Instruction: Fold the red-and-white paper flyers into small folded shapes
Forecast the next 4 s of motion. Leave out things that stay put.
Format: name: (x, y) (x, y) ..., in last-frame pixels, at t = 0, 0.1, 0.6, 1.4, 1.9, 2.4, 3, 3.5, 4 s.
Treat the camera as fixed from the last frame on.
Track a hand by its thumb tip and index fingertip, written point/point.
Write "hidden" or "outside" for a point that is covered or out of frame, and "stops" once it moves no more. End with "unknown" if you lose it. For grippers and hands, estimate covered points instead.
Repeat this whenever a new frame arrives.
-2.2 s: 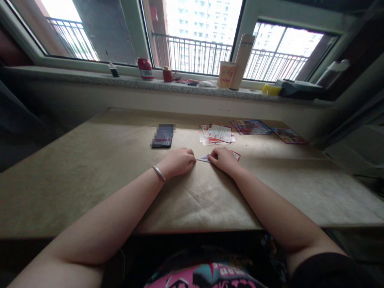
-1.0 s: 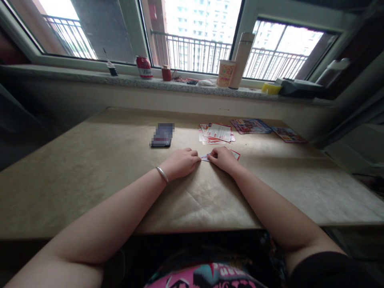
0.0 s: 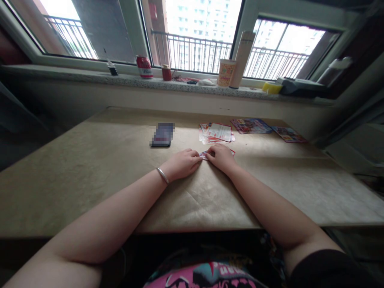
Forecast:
red-and-white printed flyer: (205, 154) (206, 155) (205, 152) (207, 150) stops
right hand: (206, 155)/(208, 155) (209, 154)/(211, 154) (208, 158)/(208, 157) (210, 158)/(208, 156) (210, 155)/(209, 155) (211, 155)/(210, 156) (210, 157)/(205, 157) (208, 159)/(205, 160) (207, 160)/(202, 161)

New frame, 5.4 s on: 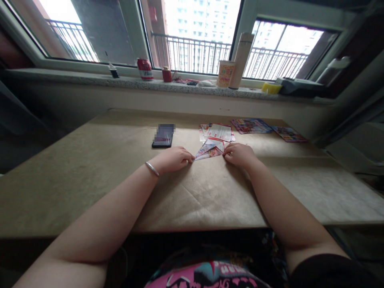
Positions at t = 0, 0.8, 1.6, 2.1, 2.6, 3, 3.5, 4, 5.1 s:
red-and-white printed flyer: (210, 150) (209, 149) (204, 150) (203, 153) (207, 151) (211, 150) (204, 153) (204, 152) (206, 151)
left hand: (186, 160)/(193, 165) (194, 162)/(196, 158) (200, 160)/(199, 159) (199, 158)/(197, 159) (194, 155)/(193, 157) (190, 153)/(189, 153) (198, 158)/(195, 158) (197, 158)/(195, 159) (192, 159)/(190, 160)
right hand: (227, 155)/(224, 156) (224, 153)/(224, 148) (204, 158)/(204, 159) (207, 158)/(206, 159) (215, 153)/(214, 155) (219, 151)/(217, 153) (209, 156)/(207, 157) (211, 157)/(209, 158) (219, 151)/(219, 152)

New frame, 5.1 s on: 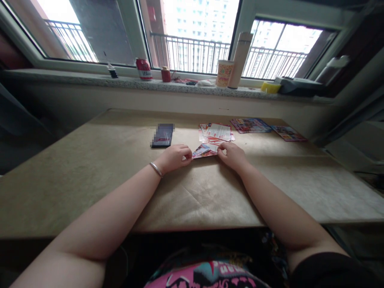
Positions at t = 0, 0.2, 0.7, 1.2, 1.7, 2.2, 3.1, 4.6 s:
red-and-white printed flyer: (206, 150) (206, 154) (199, 162) (199, 163) (199, 159) (199, 161) (202, 155) (201, 155)
left hand: (191, 158)/(189, 159) (195, 163)/(193, 164) (196, 163)/(201, 151) (196, 163)/(200, 149) (195, 162)/(196, 145) (194, 159)/(195, 148) (197, 165)/(201, 162) (182, 153)/(183, 154)
right hand: (219, 150)/(218, 151) (213, 154)/(213, 155) (207, 161)/(202, 155) (208, 162)/(203, 154) (211, 154)/(209, 157) (207, 166)/(206, 161) (207, 163)/(209, 150) (221, 157)/(215, 156)

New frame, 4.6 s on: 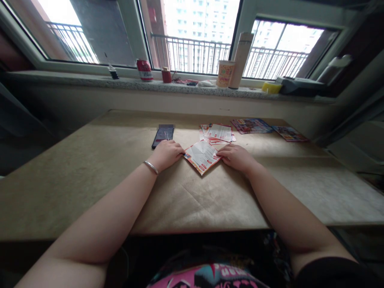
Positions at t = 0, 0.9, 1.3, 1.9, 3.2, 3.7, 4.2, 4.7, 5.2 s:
red-and-white printed flyer: (202, 156) (203, 150) (203, 148) (203, 148) (199, 150) (199, 150) (199, 153) (198, 150) (198, 150)
left hand: (183, 154)/(184, 155) (184, 154)/(182, 156) (186, 150)/(181, 153) (186, 150)/(180, 152) (197, 173)/(199, 166) (193, 174)/(200, 162) (195, 180)/(199, 166) (195, 167)/(191, 170) (189, 156)/(189, 159)
right hand: (223, 158)/(216, 157) (223, 156)/(222, 158) (220, 153)/(225, 158) (219, 155)/(223, 157) (214, 161)/(215, 161) (212, 162)/(212, 159) (211, 163)/(212, 159) (211, 164)/(209, 162) (211, 163)/(208, 160)

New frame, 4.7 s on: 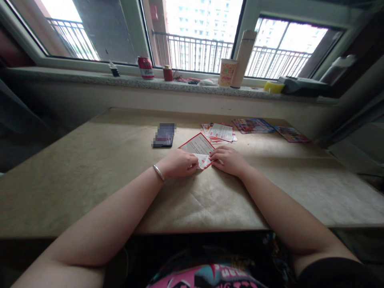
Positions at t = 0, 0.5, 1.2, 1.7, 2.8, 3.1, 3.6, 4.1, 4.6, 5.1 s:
left hand: (196, 166)/(192, 169) (190, 156)/(190, 158) (189, 153)/(189, 154) (195, 158)/(198, 158) (194, 157)/(195, 156) (194, 156)/(195, 155) (196, 158)/(196, 155) (199, 161)/(201, 154) (204, 165)/(204, 156) (202, 165)/(207, 156)

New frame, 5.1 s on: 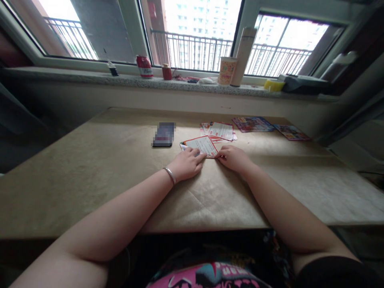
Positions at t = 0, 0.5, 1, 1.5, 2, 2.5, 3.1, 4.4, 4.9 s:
left hand: (202, 164)/(207, 155) (203, 164)/(209, 156) (203, 165)/(209, 156) (203, 165)/(210, 157) (204, 166)/(210, 158) (205, 168)/(210, 157) (205, 167)/(209, 158) (190, 159)/(191, 161) unknown

